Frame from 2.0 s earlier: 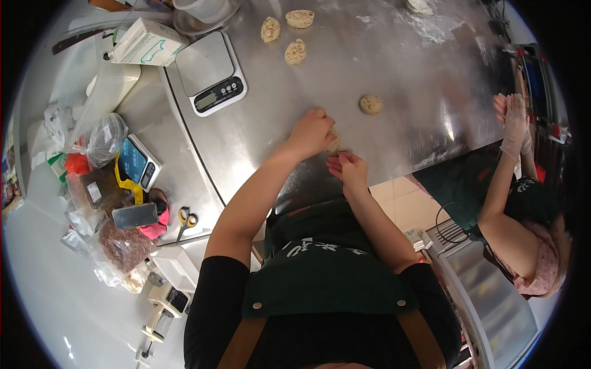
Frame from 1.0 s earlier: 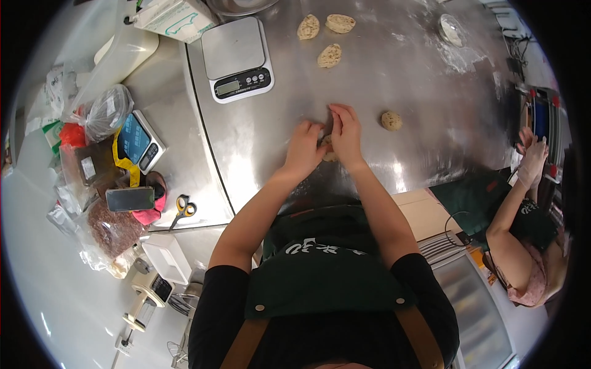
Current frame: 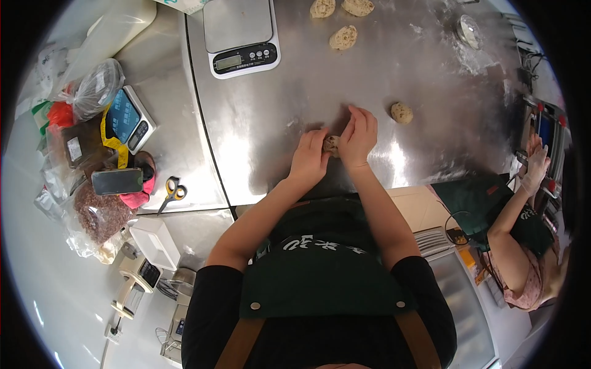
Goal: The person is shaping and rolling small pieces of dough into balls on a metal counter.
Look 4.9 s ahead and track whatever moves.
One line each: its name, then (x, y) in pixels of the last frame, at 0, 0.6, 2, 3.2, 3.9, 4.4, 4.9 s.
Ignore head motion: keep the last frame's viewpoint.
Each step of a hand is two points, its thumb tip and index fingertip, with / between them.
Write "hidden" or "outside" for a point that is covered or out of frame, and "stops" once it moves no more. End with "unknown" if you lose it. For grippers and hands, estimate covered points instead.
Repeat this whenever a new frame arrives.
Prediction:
left hand: (328, 153)/(331, 136) (330, 154)/(324, 136) (320, 145)/(332, 122) (321, 161)/(330, 134) (318, 158)/(329, 134) (323, 158)/(336, 130) (324, 153)/(340, 127)
right hand: (351, 117)/(351, 107) (350, 121)/(353, 110) (358, 130)/(362, 121) (352, 122)/(357, 113) (356, 129)/(362, 120) (362, 119)/(365, 111) (364, 121)/(367, 111)

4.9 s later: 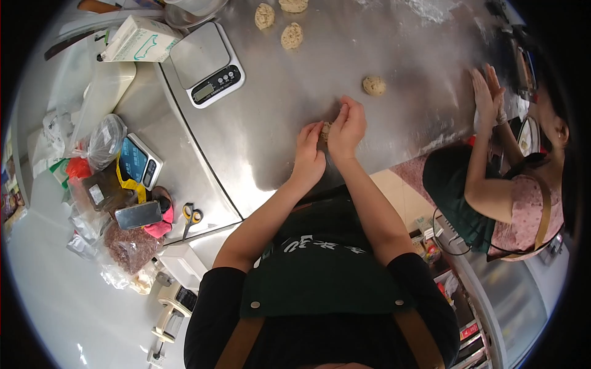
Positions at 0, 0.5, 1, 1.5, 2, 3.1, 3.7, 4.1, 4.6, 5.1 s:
speckled dough ball: (327, 134) (327, 141) (328, 147) (331, 150) (316, 126) (315, 128) (320, 140) (326, 147) (327, 155) (313, 142)
left hand: (315, 150)/(322, 122) (317, 160)/(318, 128) (319, 164)/(322, 133) (321, 171)/(327, 141) (311, 144)/(309, 120) (308, 142)/(304, 113) (312, 154)/(312, 123) (315, 168)/(311, 136) (318, 176)/(315, 144) (309, 166)/(303, 131)
right hand: (342, 108)/(342, 98) (343, 120)/(343, 111) (341, 128)/(341, 117) (343, 145)/(340, 135) (327, 113)/(319, 106) (332, 104)/(331, 93) (334, 115)/(334, 105) (339, 126)/(340, 115) (342, 132)/(343, 122) (325, 113)/(326, 104)

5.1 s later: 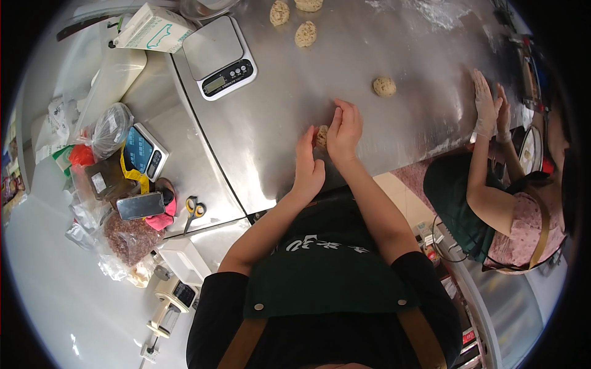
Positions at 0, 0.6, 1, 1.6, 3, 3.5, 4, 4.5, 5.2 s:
speckled dough ball: (322, 137) (324, 142) (328, 148) (331, 155) (324, 152) (322, 146) (316, 139) (320, 146) (322, 148)
left hand: (316, 161)/(312, 126) (318, 164)/(316, 132) (317, 167)/(318, 135) (324, 167)/(330, 138) (319, 174)/(317, 142) (316, 169)/(310, 137) (313, 163)/(304, 129) (315, 166)/(311, 133) (318, 169)/(313, 136)
right hand: (336, 109)/(336, 100) (335, 119)/(335, 109) (339, 126)/(339, 114) (347, 130)/(346, 119) (336, 126)/(334, 115) (333, 124)/(330, 113) (334, 112)/(330, 104) (331, 123)/(329, 114) (337, 121)/(334, 112)

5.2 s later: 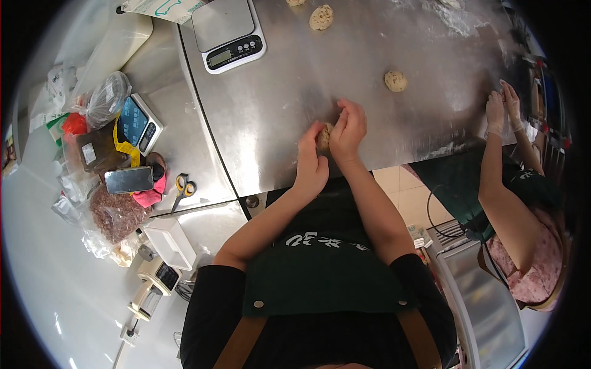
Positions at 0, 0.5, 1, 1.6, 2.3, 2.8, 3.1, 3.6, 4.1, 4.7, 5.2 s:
speckled dough ball: (325, 137) (323, 134) (325, 141) (330, 150) (328, 130) (329, 139) (332, 143) (335, 149) (341, 151) (335, 133) (337, 139)
left hand: (318, 158)/(318, 124) (313, 157)/(307, 123) (316, 157)/(311, 123) (319, 165)/(325, 131) (318, 150)/(315, 117) (319, 157)/(317, 122) (325, 169)/(324, 132) (324, 166)/(334, 133) (326, 162)/(342, 136) (324, 157)/(328, 122) (327, 162)/(331, 128)
right hand: (344, 111)/(342, 101) (341, 110)/(340, 101) (341, 116)/(341, 107) (347, 123)/(347, 113) (348, 102)/(348, 94) (347, 115)/(346, 106) (349, 116)/(346, 107) (353, 127)/(352, 116) (354, 135)/(357, 124) (354, 111)/(356, 101) (359, 116)/(358, 109)

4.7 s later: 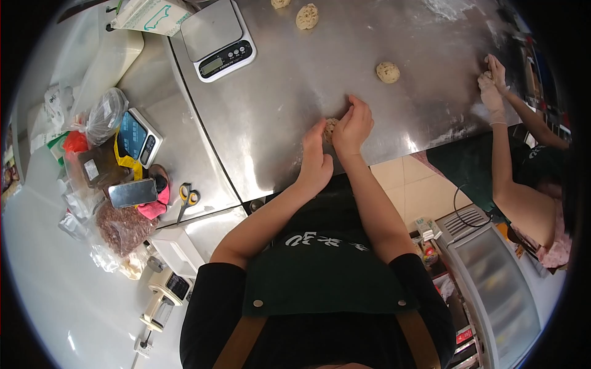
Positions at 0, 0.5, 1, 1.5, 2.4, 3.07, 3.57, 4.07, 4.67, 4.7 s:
speckled dough ball: (331, 131) (335, 137) (339, 145) (337, 132) (355, 115) (359, 139) (351, 150) (355, 132) (336, 123) (334, 128)
left hand: (323, 156)/(324, 121) (327, 161)/(327, 126) (337, 172)/(331, 138) (343, 144)/(330, 114) (325, 139)/(340, 90) (308, 131)/(351, 96) (310, 146)/(355, 104) (315, 146)/(348, 93) (281, 121)/(331, 96) (272, 116)/(330, 100)
right hand: (349, 107)/(350, 97) (354, 112)/(352, 105) (354, 120)/(353, 112) (356, 131)/(363, 109) (337, 146)/(325, 71) (367, 136)/(352, 79) (347, 132)/(314, 111) (341, 135)/(309, 100) (353, 93)/(325, 79) (365, 83)/(337, 74)

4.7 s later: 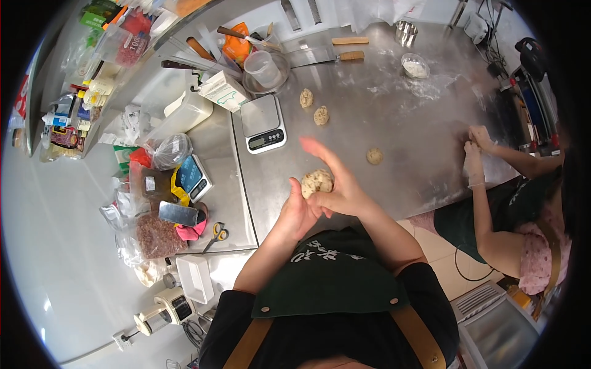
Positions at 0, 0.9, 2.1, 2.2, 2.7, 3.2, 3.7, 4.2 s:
speckled dough ball: (317, 184) (319, 182) (323, 182) (324, 187) (322, 197) (306, 202) (317, 182) (318, 181)
left hand: (284, 175)/(324, 172) (291, 176)/(330, 182) (297, 175)/(333, 179) (296, 178)/(333, 181) (297, 188)/(332, 189) (310, 204)/(300, 196) (321, 192)/(312, 169) (308, 185)/(310, 172)
right hand: (326, 156)/(314, 152) (319, 168)/(308, 164) (322, 174)/(307, 168) (331, 163)/(316, 163) (330, 173)/(312, 178) (343, 203)/(342, 194) (324, 196)/(326, 181) (320, 188)/(329, 168)

